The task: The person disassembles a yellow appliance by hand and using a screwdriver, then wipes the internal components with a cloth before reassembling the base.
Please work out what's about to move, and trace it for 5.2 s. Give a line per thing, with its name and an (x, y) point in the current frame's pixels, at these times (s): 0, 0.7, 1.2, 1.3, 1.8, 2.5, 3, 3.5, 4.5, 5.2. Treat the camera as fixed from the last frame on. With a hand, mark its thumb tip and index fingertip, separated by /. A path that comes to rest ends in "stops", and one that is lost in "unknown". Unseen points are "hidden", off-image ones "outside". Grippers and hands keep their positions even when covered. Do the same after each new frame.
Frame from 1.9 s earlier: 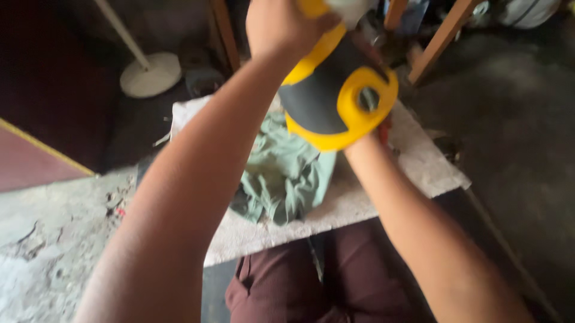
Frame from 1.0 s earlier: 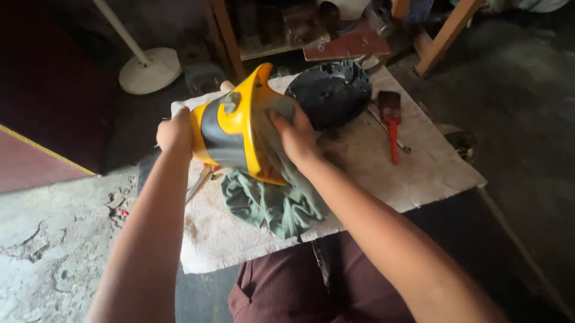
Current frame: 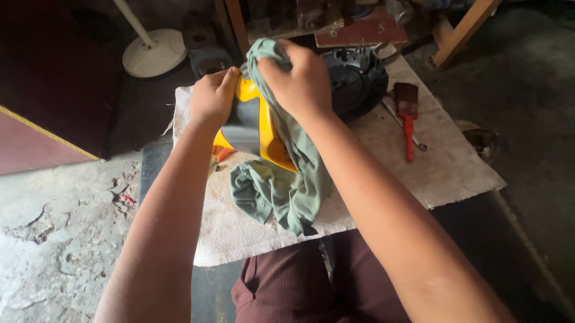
yellow and grey appliance housing: (255, 124) (251, 120) (266, 112) (264, 113) (263, 115) (262, 118) (250, 99) (300, 69) (289, 71) (291, 73)
green cloth: (287, 166) (285, 167) (301, 198) (302, 192) (296, 185) stops
black vented base plate: (350, 83) (350, 83) (350, 83) (350, 83) (350, 83) (366, 86) (364, 84) (404, 79) outside outside
left hand: (236, 69)/(237, 76) (229, 74)/(230, 77) (230, 71)/(229, 79) (228, 70)/(230, 78) (227, 72)/(228, 78) (270, 68)/(254, 59) (226, 25)/(228, 22) (226, 18)/(230, 16) (231, 50)/(225, 34) (229, 51)/(226, 38)
right hand: (264, 63)/(264, 56) (266, 74)/(262, 67) (360, 176)/(357, 161) (371, 151)/(373, 142) (402, 74)/(423, 64) (384, 104)/(404, 100) (387, 109)/(396, 104) (395, 113)/(408, 114) (453, 51)/(478, 29) outside

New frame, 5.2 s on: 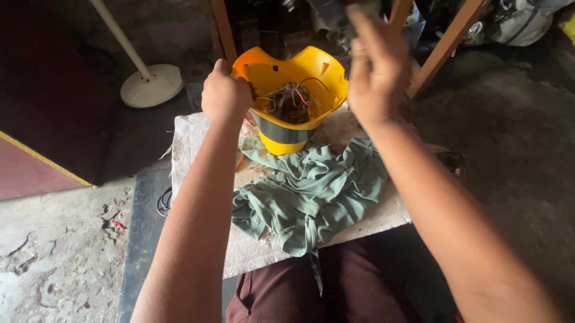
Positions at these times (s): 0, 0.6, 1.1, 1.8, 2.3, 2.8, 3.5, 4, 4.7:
yellow and grey appliance housing: (289, 100) (282, 129) (285, 137) (285, 137) (285, 136) (285, 138) (284, 137) (283, 127) (287, 123)
black vented base plate: (337, 18) (293, 59) (291, 71) (288, 71) (291, 53) (296, 57) (298, 60) (289, 73) (292, 59)
left hand: (235, 81)/(232, 69) (234, 71)/(233, 76) (231, 65)/(230, 84) (230, 64)/(231, 79) (228, 70)/(229, 78) (230, 67)/(229, 79) (230, 67)/(229, 79) (223, 60)/(230, 73) (255, 51)/(238, 41)
right hand: (361, 41)/(355, 16) (293, 111)/(269, 103) (330, 107)/(323, 95) (327, 96)/(336, 82) (337, 86)/(347, 77) (337, 97)/(350, 88) (335, 102)/(347, 92) (337, 68)/(346, 69) (347, 61)/(350, 62)

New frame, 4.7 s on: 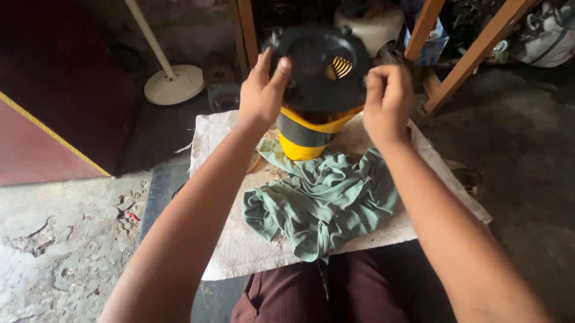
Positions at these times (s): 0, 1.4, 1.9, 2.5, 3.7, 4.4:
black vented base plate: (319, 69) (315, 80) (316, 81) (320, 94) (317, 94) (318, 90)
left hand: (283, 59)/(266, 49) (270, 69)/(257, 86) (271, 79)/(257, 80) (278, 67)/(266, 64) (296, 74)/(280, 65) (293, 67)/(288, 60)
right hand: (373, 74)/(375, 76) (367, 77)/(367, 80) (367, 83)/(360, 72) (360, 64)/(363, 69) (343, 73)/(354, 62) (345, 72)/(357, 62)

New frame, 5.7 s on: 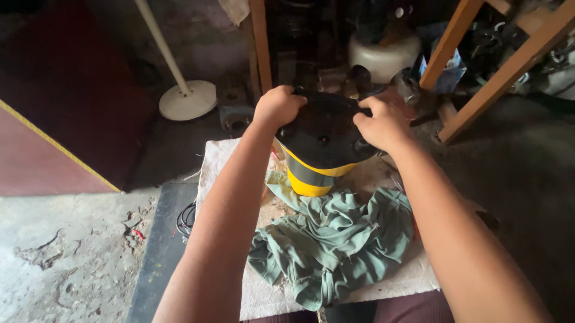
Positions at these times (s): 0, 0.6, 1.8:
right hand: (357, 117)/(363, 104) (361, 112)/(363, 99) (357, 110)/(368, 85)

